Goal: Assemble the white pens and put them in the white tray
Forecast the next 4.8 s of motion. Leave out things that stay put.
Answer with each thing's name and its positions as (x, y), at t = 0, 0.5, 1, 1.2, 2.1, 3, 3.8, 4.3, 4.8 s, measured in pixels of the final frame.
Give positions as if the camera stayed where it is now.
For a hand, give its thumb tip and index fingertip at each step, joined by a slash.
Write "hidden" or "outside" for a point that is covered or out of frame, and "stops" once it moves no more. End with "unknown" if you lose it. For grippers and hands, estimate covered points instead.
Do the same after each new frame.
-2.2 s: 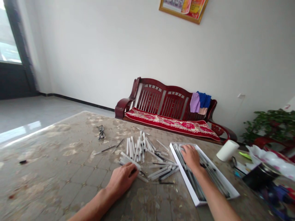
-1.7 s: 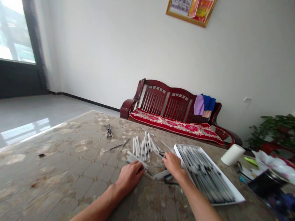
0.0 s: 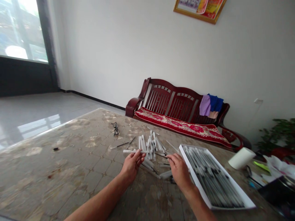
white pen barrel: (135, 152) (138, 153) (135, 150) (134, 151) (136, 151) (139, 153) (142, 154) stops
thin black ink refill: (163, 156) (156, 158) hidden hidden hidden hidden hidden hidden hidden
small pen tip: hidden hidden hidden hidden (157, 149) (156, 155) (156, 157) stops
left hand: (141, 150)/(140, 152) (147, 153)/(146, 155) (138, 149)/(139, 150) (139, 149)/(139, 150) (141, 149)/(141, 151) (147, 153)/(146, 153) (149, 154)/(147, 155) stops
right hand: (170, 159)/(165, 157) (165, 160)/(160, 159) (159, 150)/(156, 149) (156, 150)/(154, 149) (158, 150)/(156, 150) (158, 156)/(157, 155) (159, 156)/(156, 159) (158, 157)/(156, 164) (159, 156)/(156, 164)

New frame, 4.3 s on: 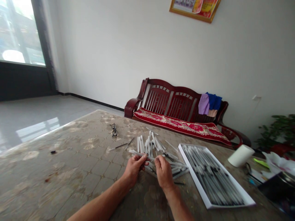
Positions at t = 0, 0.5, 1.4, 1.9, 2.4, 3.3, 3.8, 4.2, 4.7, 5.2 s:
white pen barrel: (142, 156) (142, 156) (148, 158) (222, 166) hidden hidden hidden hidden hidden hidden
left hand: (148, 155)/(147, 157) (148, 155)/(147, 156) (151, 160)/(149, 159) (143, 158)/(143, 161) (142, 159)/(143, 162) (144, 160)/(144, 164) stops
right hand: (156, 157)/(154, 164) (157, 156)/(155, 164) (157, 158)/(157, 167) (221, 163)/(220, 167) (209, 159)/(211, 156) (193, 151)/(200, 151) (190, 149)/(194, 146) (198, 156)/(198, 151) (194, 165)/(196, 154) (204, 166)/(205, 156)

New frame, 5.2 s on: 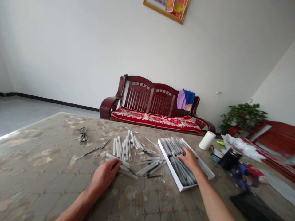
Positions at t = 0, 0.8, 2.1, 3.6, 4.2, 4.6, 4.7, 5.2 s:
left hand: (121, 162)/(122, 166) (120, 162)/(121, 166) (121, 162)/(122, 166) (121, 163)/(122, 167) (120, 161)/(120, 167) (122, 167)/(120, 175) stops
right hand: (180, 155)/(181, 146) (181, 167)/(177, 160) (187, 158)/(186, 155) (180, 146)/(177, 141) (170, 137)/(170, 135) (153, 153)/(153, 152) (154, 154)/(153, 154) (145, 147)/(145, 147)

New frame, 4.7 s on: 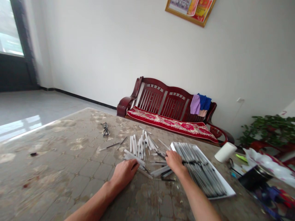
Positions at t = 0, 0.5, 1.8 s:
left hand: (138, 164)/(136, 171) (137, 163)/(135, 170) (137, 153)/(135, 155)
right hand: (167, 157)/(166, 157) (159, 149)/(159, 149) (160, 155)/(157, 154)

